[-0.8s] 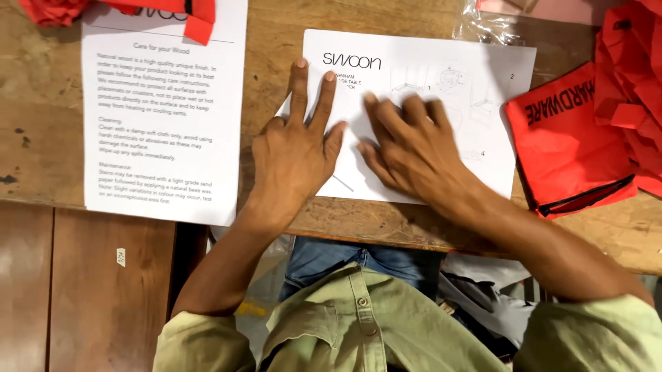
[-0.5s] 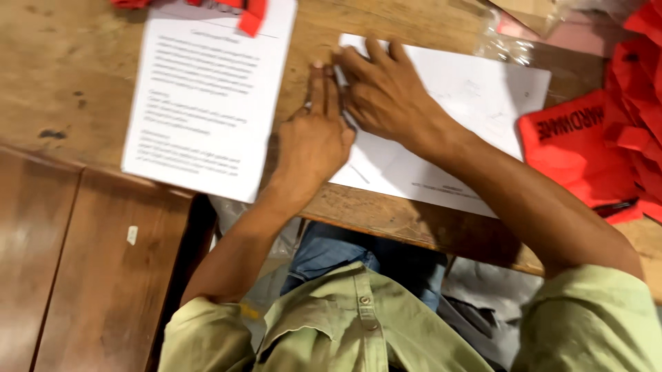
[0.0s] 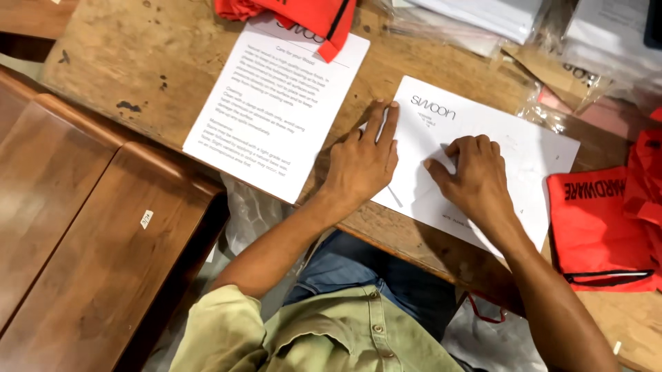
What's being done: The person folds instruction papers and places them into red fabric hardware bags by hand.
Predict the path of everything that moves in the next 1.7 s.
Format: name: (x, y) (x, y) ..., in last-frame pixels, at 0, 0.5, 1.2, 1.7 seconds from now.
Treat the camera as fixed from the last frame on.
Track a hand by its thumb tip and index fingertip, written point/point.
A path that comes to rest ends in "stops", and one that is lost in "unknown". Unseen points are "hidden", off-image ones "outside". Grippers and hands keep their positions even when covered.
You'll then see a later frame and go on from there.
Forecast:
folded white instruction sheet: (455, 153) (445, 124) (463, 112) (478, 150)
red fabric hardware bag: (308, 12) (308, 12) outside (431, 91)
left hand: (395, 146)/(394, 103) (396, 60)/(395, 27) (348, 9)/outside (401, 136)/(417, 133)
right hand: (431, 164)/(452, 154) (471, 124)/(470, 126) (473, 116)/(474, 106) (486, 112)/(469, 118)

